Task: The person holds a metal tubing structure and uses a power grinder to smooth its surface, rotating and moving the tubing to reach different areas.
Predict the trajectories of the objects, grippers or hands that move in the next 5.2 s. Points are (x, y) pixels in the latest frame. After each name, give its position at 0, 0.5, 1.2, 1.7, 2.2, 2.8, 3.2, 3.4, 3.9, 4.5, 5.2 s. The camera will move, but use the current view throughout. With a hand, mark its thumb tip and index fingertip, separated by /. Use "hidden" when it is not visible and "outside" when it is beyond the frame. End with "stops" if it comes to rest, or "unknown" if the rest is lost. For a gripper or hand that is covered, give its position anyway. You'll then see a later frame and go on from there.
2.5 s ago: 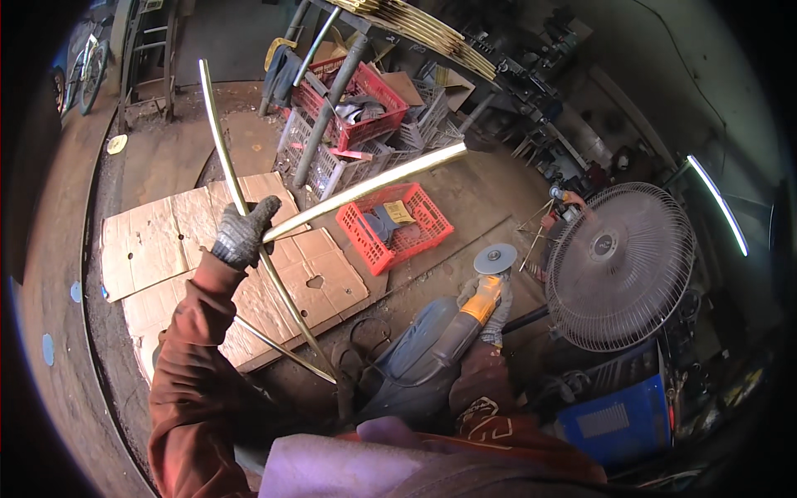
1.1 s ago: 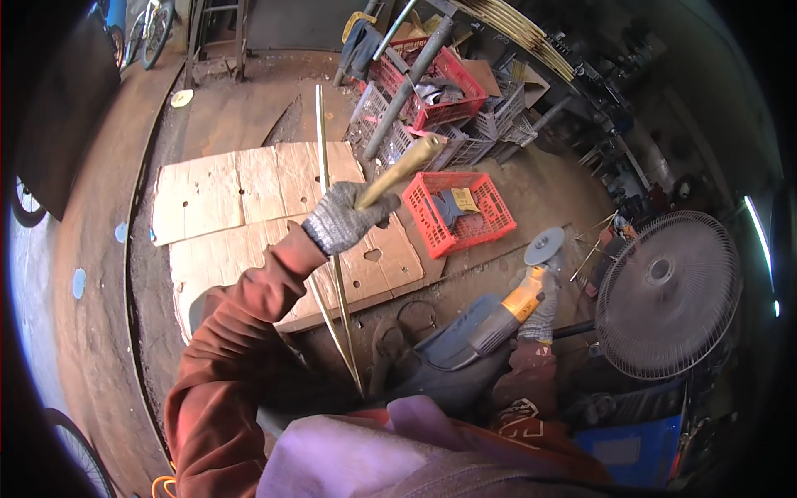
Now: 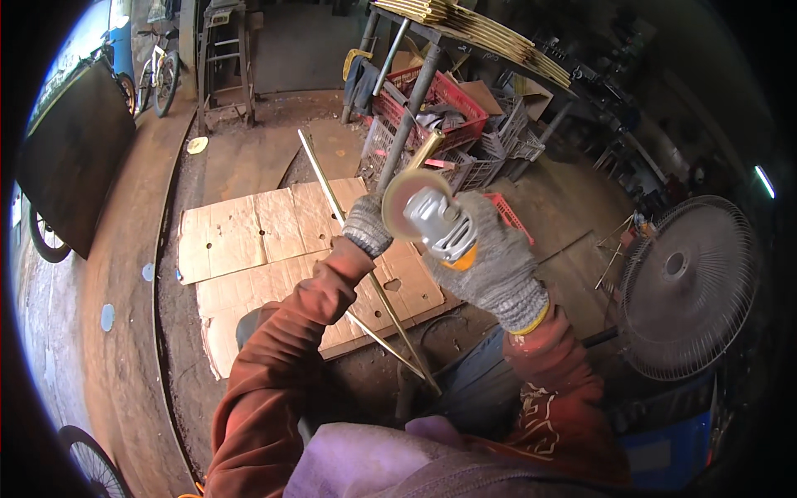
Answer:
brass-colored metal tubing frame: (359, 249) (350, 236) (349, 236) (354, 243) (361, 243) (319, 239) (341, 253) (355, 257) (354, 254) (348, 252) (348, 250)
orange and silver angle grinder: (448, 237) (481, 228) (420, 218) (418, 198) (437, 188) (499, 202) (461, 224) (422, 231) (450, 188) (422, 203) (429, 183)
left hand: (404, 213)/(402, 200) (396, 197)/(388, 215) (373, 214)/(371, 200) (393, 209)/(390, 207) (396, 203)/(392, 215) (329, 179)/(333, 205) (373, 201)/(373, 218) (387, 219)/(387, 218) (384, 206)/(385, 224) (380, 211)/(378, 223) (376, 200)/(372, 222)
right hand: (438, 250)/(467, 194) (458, 253)/(496, 191) (412, 252)/(429, 184) (412, 225)/(432, 155) (424, 209)/(449, 149) (479, 239)/(512, 166) (453, 258)/(469, 178) (419, 264)/(433, 190) (434, 221)/(456, 152) (416, 228)/(434, 159) (419, 212)/(439, 144)

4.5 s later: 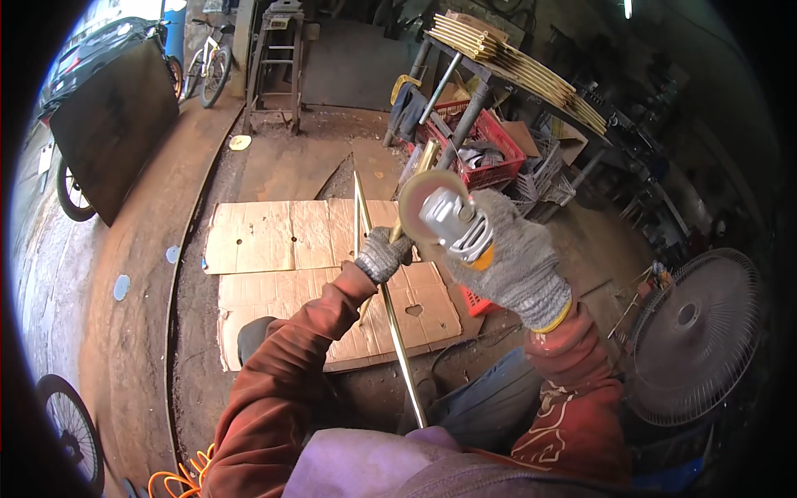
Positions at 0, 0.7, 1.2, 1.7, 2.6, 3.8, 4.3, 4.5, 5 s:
brass-colored metal tubing frame: (380, 271) (381, 269) (381, 269) (377, 270) (348, 253) (396, 254) (405, 264) (385, 275) (364, 260)
orange and silver angle grinder: (463, 234) (473, 216) (463, 216) (479, 211) (444, 262) (450, 260) (497, 265) (504, 296) (524, 290)
left hand: (416, 236)/(412, 247) (414, 225)/(407, 246) (412, 224)/(406, 242) (415, 230)/(411, 242) (375, 204)/(372, 221) (416, 243)/(423, 227) (435, 254)/(439, 242) (424, 252)/(423, 250) (386, 207)/(383, 238)
right hand: (454, 257)/(480, 195) (459, 242)/(487, 181) (452, 245)/(481, 180) (457, 249)/(492, 178) (441, 292)/(460, 222) (445, 281)/(467, 218) (480, 292)/(516, 223) (489, 324)/(523, 261) (506, 319)/(540, 257)

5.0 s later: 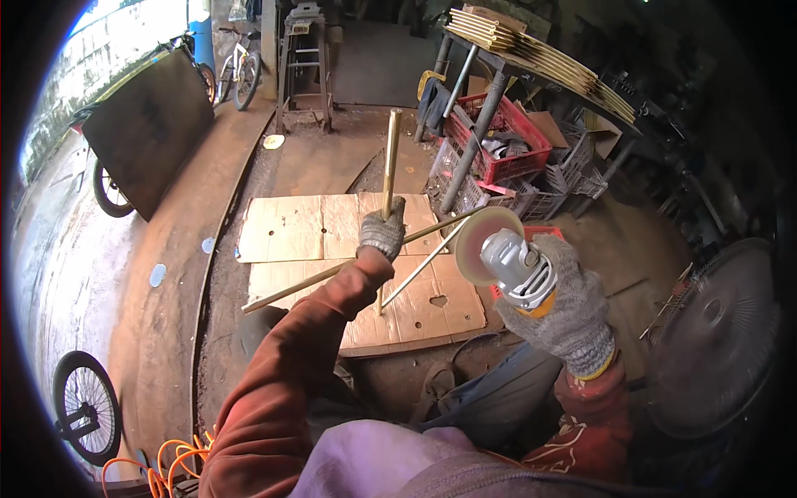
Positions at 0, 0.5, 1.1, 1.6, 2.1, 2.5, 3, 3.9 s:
brass-colored metal tubing frame: (382, 248) (398, 263) (402, 270) (407, 270) (408, 269) (408, 269) (406, 266) (414, 264)
orange and silver angle grinder: (524, 275) (480, 258) (469, 220) (472, 215) (473, 211) (473, 219) (477, 207) (463, 224)
left hand: (403, 196)/(402, 226) (425, 221)/(425, 227) (431, 227)/(425, 242) (434, 224)/(427, 239) (434, 221)/(424, 239) (431, 218)/(423, 236) (425, 220)/(424, 228) (434, 221)/(430, 223)
right hand: (507, 305)/(541, 239) (468, 288)/(486, 217) (461, 248)/(478, 184) (461, 243)/(483, 178) (461, 242)/(482, 174) (463, 247)/(484, 184) (470, 240)/(490, 175) (462, 249)/(479, 188)

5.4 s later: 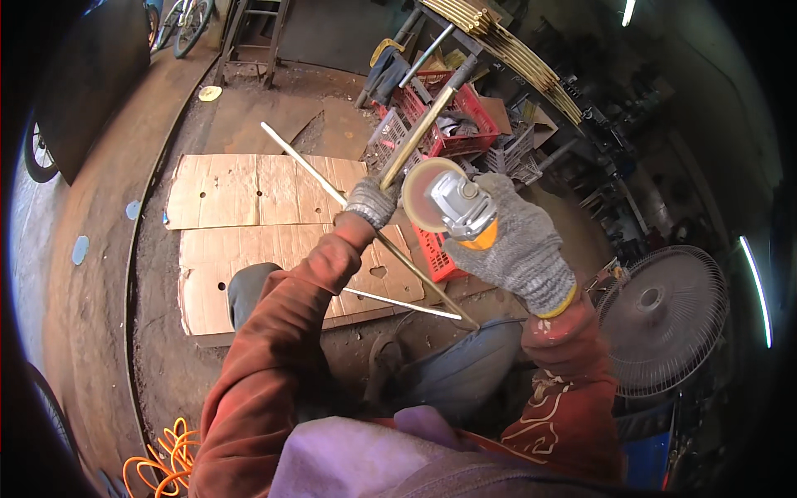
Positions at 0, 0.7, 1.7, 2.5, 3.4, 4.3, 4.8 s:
brass-colored metal tubing frame: (364, 224) (366, 221) (360, 218) (326, 196) (353, 165) (358, 179) (354, 188)
orange and silver angle grinder: (466, 213) (472, 165) (484, 134) (531, 304) (536, 304) (531, 303) (527, 303)
left hand: (400, 187)/(393, 183) (393, 178)/(387, 185) (389, 173)/(379, 182) (344, 167)/(323, 190) (290, 136)/(366, 149) (288, 140)/(379, 159) (300, 135)/(367, 166)
right hand: (454, 246)/(478, 184) (457, 198)/(485, 147) (468, 170)/(497, 122) (556, 284)/(540, 266) (561, 289)/(550, 282) (556, 291)/(545, 284) (552, 292)/(540, 284)

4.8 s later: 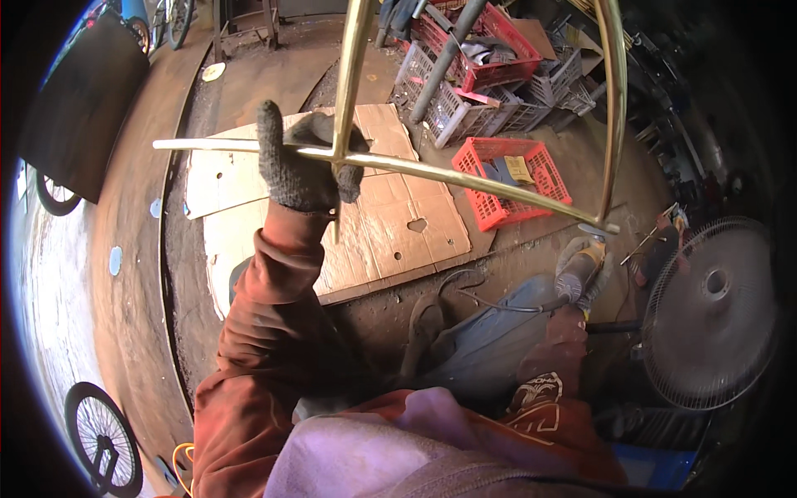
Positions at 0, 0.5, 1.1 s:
brass-colored metal tubing frame: (339, 157) (356, 169) (358, 172)
left hand: (258, 111)/(350, 126) (313, 95)/(356, 136) (345, 113)/(351, 137)
right hand: (609, 254)/(596, 243) (607, 251)/(596, 237) (611, 245)/(592, 227)

